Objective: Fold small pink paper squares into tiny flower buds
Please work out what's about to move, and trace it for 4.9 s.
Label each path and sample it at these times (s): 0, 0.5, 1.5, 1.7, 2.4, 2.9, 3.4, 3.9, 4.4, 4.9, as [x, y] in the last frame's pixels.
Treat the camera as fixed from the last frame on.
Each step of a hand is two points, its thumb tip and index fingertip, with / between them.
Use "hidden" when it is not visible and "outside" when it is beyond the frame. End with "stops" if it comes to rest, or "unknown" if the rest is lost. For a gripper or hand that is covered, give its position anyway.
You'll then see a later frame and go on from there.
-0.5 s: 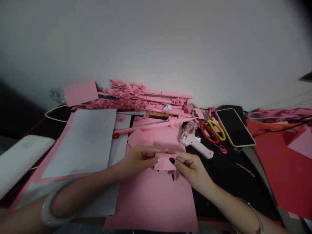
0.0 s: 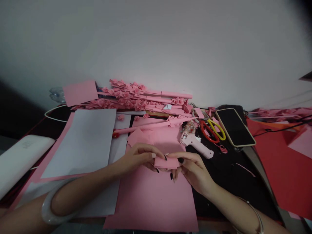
left hand: [159, 157]/[164, 160] [161, 160]/[164, 157] [161, 159]/[166, 158] [161, 159]/[165, 158] [162, 160]/[165, 159] [162, 159]/[164, 159] [162, 158]/[164, 158] [163, 159]/[165, 159] [162, 163]/[164, 164] [165, 166]/[163, 171]
right hand: [179, 160]/[169, 157] [169, 161]/[165, 156] [168, 162]/[166, 157] [168, 162]/[166, 157] [169, 160]/[165, 158] [169, 160]/[163, 157] [169, 160]/[164, 157] [169, 161]/[164, 157] [168, 163]/[163, 158] [168, 165]/[165, 166]

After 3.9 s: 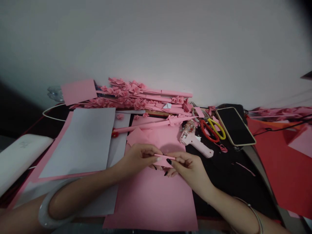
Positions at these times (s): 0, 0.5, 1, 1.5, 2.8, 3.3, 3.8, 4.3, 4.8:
small folded pink paper square: [164, 161] [164, 162] [163, 165] [162, 174] [163, 166] [168, 156] [166, 159] stops
left hand: [162, 159]/[164, 158] [162, 162]/[164, 163] [164, 166]/[163, 170] [162, 172]/[161, 180] [158, 161]/[160, 171] [155, 147]/[157, 151] [163, 165]/[166, 153] [163, 162]/[165, 152] [158, 150]/[158, 158]
right hand: [168, 161]/[164, 156] [168, 162]/[163, 157] [168, 164]/[164, 165] [169, 171]/[166, 177] [168, 164]/[168, 173] [173, 155]/[174, 164] [170, 160]/[169, 154] [168, 166]/[167, 154] [171, 160]/[168, 152]

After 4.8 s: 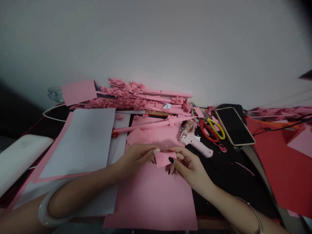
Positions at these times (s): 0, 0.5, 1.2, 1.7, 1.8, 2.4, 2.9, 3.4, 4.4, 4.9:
small folded pink paper square: [165, 159] [166, 157] [166, 161] [165, 154] [165, 153] [165, 159] [167, 154] [166, 151] [166, 155] [166, 158]
left hand: [157, 150]/[158, 158] [159, 153]/[161, 155] [159, 160]/[162, 155] [158, 154]/[156, 159] [158, 155]/[153, 161] [160, 153]/[164, 151] [157, 152]/[161, 150] [159, 154]/[159, 160] [157, 152]/[150, 167] [158, 154]/[149, 170]
right hand: [170, 160]/[167, 152] [175, 155]/[170, 155] [177, 157]/[174, 157] [168, 162]/[170, 159] [172, 157]/[172, 158] [176, 156]/[173, 152] [181, 155]/[176, 150] [176, 157]/[173, 164] [172, 163]/[170, 175] [172, 163]/[171, 173]

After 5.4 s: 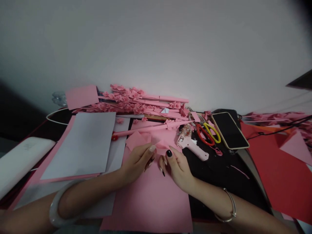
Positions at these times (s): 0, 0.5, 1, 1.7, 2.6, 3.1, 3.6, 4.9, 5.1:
left hand: [154, 146]/[149, 162] [159, 145]/[155, 160] [162, 148]/[159, 162] [160, 149]/[160, 160] [162, 148]/[158, 148] [162, 146]/[153, 138] [160, 146]/[159, 151] [163, 154]/[168, 155] [163, 154]/[167, 153]
right hand: [168, 151]/[166, 165] [169, 152]/[166, 167] [167, 149]/[167, 163] [164, 153]/[162, 161] [164, 152]/[164, 163] [165, 150]/[165, 161] [165, 151]/[165, 162] [168, 154]/[170, 151] [168, 152]/[170, 156]

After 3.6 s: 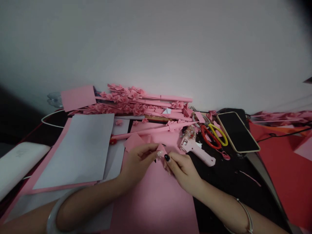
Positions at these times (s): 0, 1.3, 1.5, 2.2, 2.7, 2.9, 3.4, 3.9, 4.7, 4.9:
small folded pink paper square: [162, 152] [166, 159] [165, 158] [165, 162] [166, 161] [165, 159] [164, 159] [163, 166] [166, 157] [166, 157]
left hand: [162, 152]/[161, 157] [165, 161]/[171, 161] [165, 161]/[170, 159] [164, 160]/[168, 162] [165, 159]/[168, 163] [165, 159]/[166, 161] [165, 156]/[164, 160] [166, 177]/[164, 162] [166, 158]/[164, 158] [166, 156]/[164, 152]
right hand: [167, 157]/[168, 170] [171, 160]/[173, 157] [171, 158]/[173, 163] [168, 162]/[171, 168] [168, 162]/[171, 169] [168, 160]/[171, 167] [169, 159]/[172, 167] [164, 170]/[166, 178] [173, 152]/[176, 170] [174, 156]/[174, 170]

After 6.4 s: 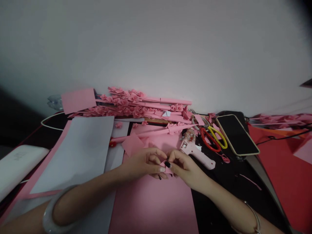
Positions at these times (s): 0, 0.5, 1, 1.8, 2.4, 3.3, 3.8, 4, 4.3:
left hand: [167, 170]/[167, 161] [168, 170]/[167, 160] [169, 170]/[166, 160] [167, 172]/[166, 159] [168, 177]/[168, 158] [167, 174]/[169, 158] [167, 173]/[169, 157] [167, 174]/[169, 157] [167, 170]/[168, 156]
right hand: [167, 162]/[172, 168] [166, 162]/[173, 166] [166, 162]/[173, 166] [169, 159]/[171, 158] [169, 166]/[172, 172] [168, 163]/[172, 171] [170, 164]/[169, 171] stops

